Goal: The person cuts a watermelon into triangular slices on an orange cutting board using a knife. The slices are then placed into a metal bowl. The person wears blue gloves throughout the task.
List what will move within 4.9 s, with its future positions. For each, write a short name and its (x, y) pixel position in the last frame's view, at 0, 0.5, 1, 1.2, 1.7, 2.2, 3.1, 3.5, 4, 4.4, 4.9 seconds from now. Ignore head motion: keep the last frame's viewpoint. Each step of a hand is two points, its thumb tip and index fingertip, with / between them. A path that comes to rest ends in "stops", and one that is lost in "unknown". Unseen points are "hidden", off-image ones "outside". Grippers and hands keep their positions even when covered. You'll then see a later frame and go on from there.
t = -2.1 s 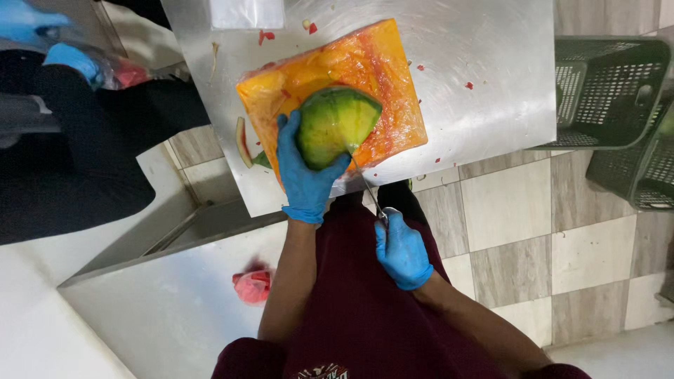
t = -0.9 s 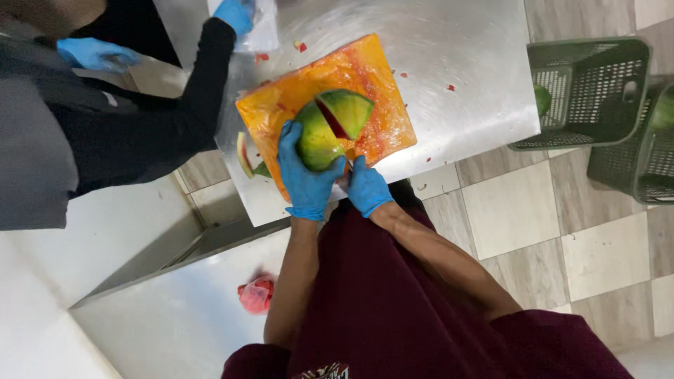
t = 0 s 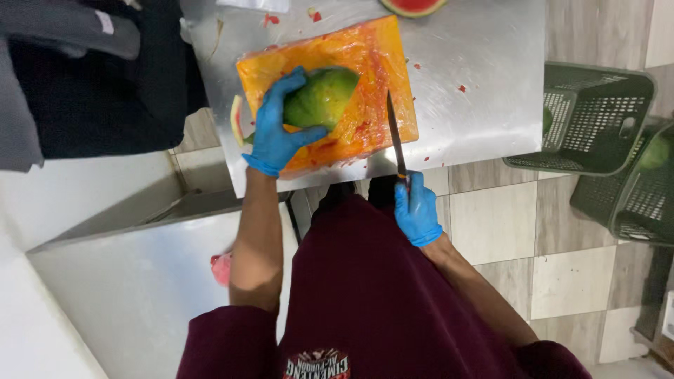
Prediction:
kitchen knife: (396, 142) (348, 137) (355, 154) (354, 143) (339, 117) (351, 150) (380, 104) (358, 125) (358, 126) (345, 122) (384, 110)
watermelon piece: (319, 99) (321, 99) (324, 95) (324, 89) (327, 92) (306, 98) (301, 106) (318, 131) (320, 132) (308, 139) (297, 110)
left hand: (327, 129)/(307, 77) (336, 120)/(301, 86) (341, 125)/(290, 91) (343, 122)/(293, 91) (344, 130)/(296, 100) (328, 132)/(283, 104) (238, 126)/(261, 99) (272, 165)/(275, 140) (277, 165)/(280, 141) (269, 165)/(273, 142) (323, 162)/(270, 122)
right hand: (397, 186)/(403, 173) (362, 184)/(368, 174) (366, 194)/(374, 186) (362, 182)/(371, 171) (347, 157)/(364, 146) (356, 152)/(368, 149) (381, 149)/(389, 143) (376, 160)/(385, 153) (379, 161)/(388, 152) (355, 147)/(364, 140) (406, 144)/(409, 133)

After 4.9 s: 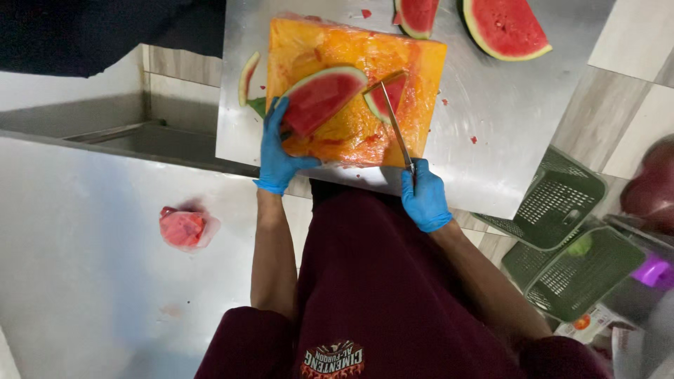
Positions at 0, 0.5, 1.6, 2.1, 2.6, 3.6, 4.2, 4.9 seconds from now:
kitchen knife: (397, 128) (354, 119) (450, 135) (485, 106) (483, 43) (353, 137) (348, 136) (371, 120)
watermelon piece: (320, 99) (322, 103) (220, 275) (193, 282) stops
watermelon wedge: (417, 16) (417, 16) (417, 16) (417, 16) outside (306, 141) (308, 139) (293, 125)
left hand: (322, 157)/(284, 95) (316, 140)/(292, 90) (247, 264)/(220, 280) (316, 131)/(299, 109) outside (260, 150)/(269, 138) (261, 157)/(267, 147) (255, 91)/(254, 75)
right hand: (404, 169)/(411, 159) (366, 162)/(374, 156) (440, 152)/(449, 161) (441, 119)/(444, 106) (452, 33)/(442, 21) (368, 176)/(377, 170) (363, 174)/(375, 171) (375, 147)/(388, 143)

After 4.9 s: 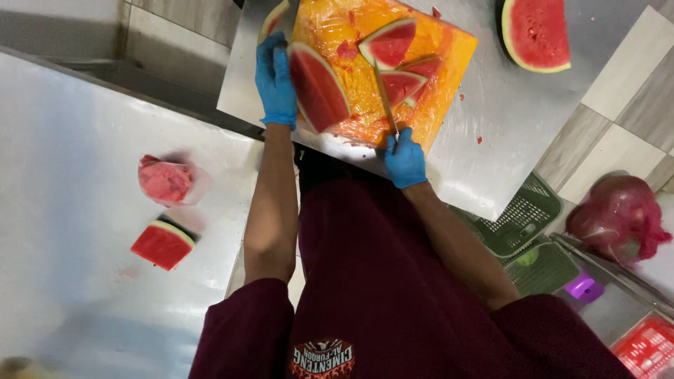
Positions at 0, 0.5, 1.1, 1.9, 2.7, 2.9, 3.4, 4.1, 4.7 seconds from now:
kitchen knife: (385, 101) (351, 104) (353, 113) (353, 120) (354, 119) (367, 96) (400, 107) (571, 109) (442, 95)
watermelon wedge: (535, 34) (535, 34) (535, 34) (535, 34) (535, 34) (535, 34) (535, 34) (511, 12) (323, 115)
watermelon wedge: (317, 86) (327, 97) (333, 102) (333, 103) (298, 131) (251, 233) (162, 288) stops
left hand: (278, 41)/(277, 24) (319, 127)/(303, 78) (324, 136)/(307, 88) (323, 138)/(307, 93) (316, 151)/(279, 115) (276, 230)/(235, 238) (228, 260)/(208, 301) outside (233, 105)/(282, 83)
right hand: (384, 130)/(398, 128) (367, 152)/(378, 147) (365, 155)/(376, 152) (365, 162)/(375, 159) (353, 125)/(367, 117) (373, 121)/(384, 115) (408, 143)/(417, 146) (559, 86)/(550, 67) (412, 123)/(399, 128)

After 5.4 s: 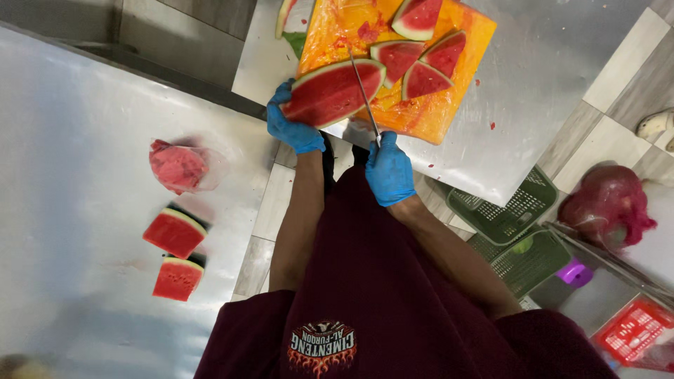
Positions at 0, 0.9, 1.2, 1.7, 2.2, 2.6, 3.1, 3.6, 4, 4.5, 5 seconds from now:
kitchen knife: (365, 100) (357, 91) (396, 89) (362, 102) (361, 105) (352, 86) (372, 103) (408, 137) (434, 106) (378, 93) (379, 102)
watermelon wedge: (332, 93) (316, 85) (335, 71) (347, 92) (349, 91) (332, 98) (195, 368) (193, 311) stops
triangular watermelon slice: (423, 81) (423, 81) (443, 89) stops
triangular watermelon slice: (396, 58) (396, 58) (416, 48) stops
triangular watermelon slice: hidden (369, 78) (415, 90) (409, 90) stops
triangular watermelon slice: hidden hidden hidden hidden hidden (371, 63) (371, 63) (371, 63) (371, 66) (355, 78) (357, 79)
left hand: (270, 97)/(287, 91) (260, 40)/(284, 30) (331, 78)/(294, 29) (326, 127)/(318, 68) (327, 128)/(318, 71) (330, 129)/(304, 74) (244, 301)/(228, 324) (221, 286)/(211, 292) (377, 99)/(359, 30) (350, 105)/(321, 33) (359, 100)/(365, 24)
right hand: (374, 144)/(383, 142) (360, 117)/(370, 110) (396, 120)/(407, 119) (369, 148)/(378, 145) (365, 143)/(376, 141) (354, 115)/(367, 112) (383, 136)/(389, 133) (403, 158)/(409, 156) (394, 124)/(407, 134) (371, 136)/(379, 130) (375, 135)/(383, 127)

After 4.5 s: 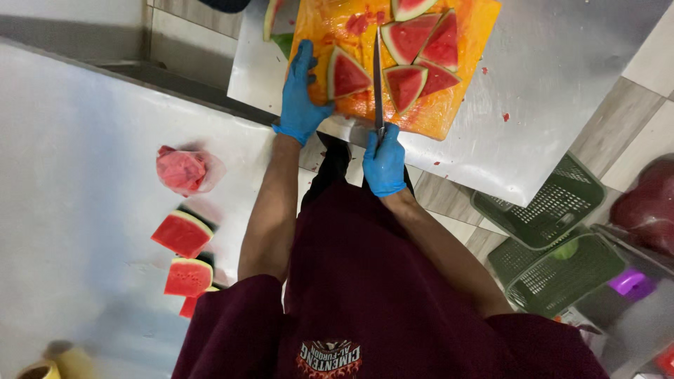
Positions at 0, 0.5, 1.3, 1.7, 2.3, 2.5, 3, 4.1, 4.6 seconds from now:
kitchen knife: (378, 89) (377, 99) (401, 103) (374, 83) (372, 103) (360, 91) (353, 93) (359, 91) (474, 144)
triangular watermelon slice: (347, 75) (348, 75) (336, 71) (333, 70) (339, 74) (342, 72) (348, 73) (333, 58) (335, 52)
left hand: (346, 103)/(310, 31) (356, 97)/(350, 18) (347, 87)/(334, 28) (334, 91)/(313, 36) (343, 86)/(326, 45) (346, 76)/(330, 51) (347, 66)/(328, 50) (351, 69)/(323, 42) (411, 122)/(401, 62)
right hand: (373, 134)/(381, 128) (374, 133)/(383, 125) (390, 142)/(395, 137) (369, 123)/(375, 117) (367, 145)/(373, 139) (355, 132)/(364, 127) (354, 133)/(365, 127) (363, 125)/(374, 130) (449, 174)/(451, 175)

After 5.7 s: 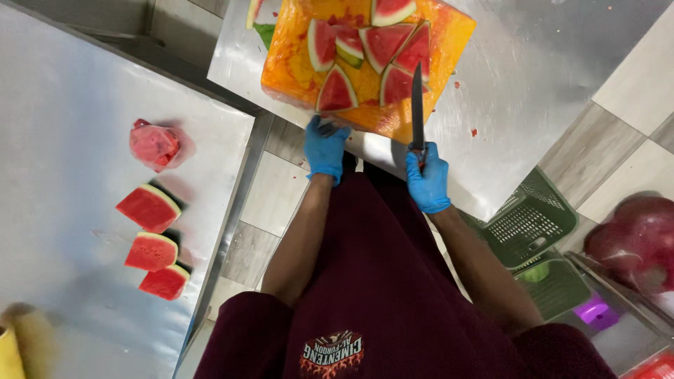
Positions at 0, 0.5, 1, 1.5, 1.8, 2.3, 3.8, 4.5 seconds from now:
kitchen knife: (417, 114) (377, 116) (390, 124) (362, 110) (363, 109) (360, 109) (441, 141) (391, 130)
triangular watermelon slice: (398, 85) (398, 85) (398, 85) (398, 85) (398, 85) (398, 85) (392, 110) (387, 110)
triangular watermelon slice: (336, 91) (351, 95) (350, 88) (355, 90) (358, 90) (357, 91) (324, 73) (324, 73)
left hand: (353, 125)/(320, 110) (362, 111)/(338, 75) (356, 103)/(339, 65) (352, 84)/(337, 65) (349, 82)/(336, 67) (350, 82)/(336, 70) (400, 123)/(373, 88) (383, 107)/(370, 93)
right hand: (411, 154)/(414, 148) (372, 152)/(381, 145) (387, 159)/(396, 155) (361, 141)/(370, 137) (366, 144)/(375, 144) (364, 143)/(374, 135) (427, 174)/(434, 174) (392, 167)/(401, 163)

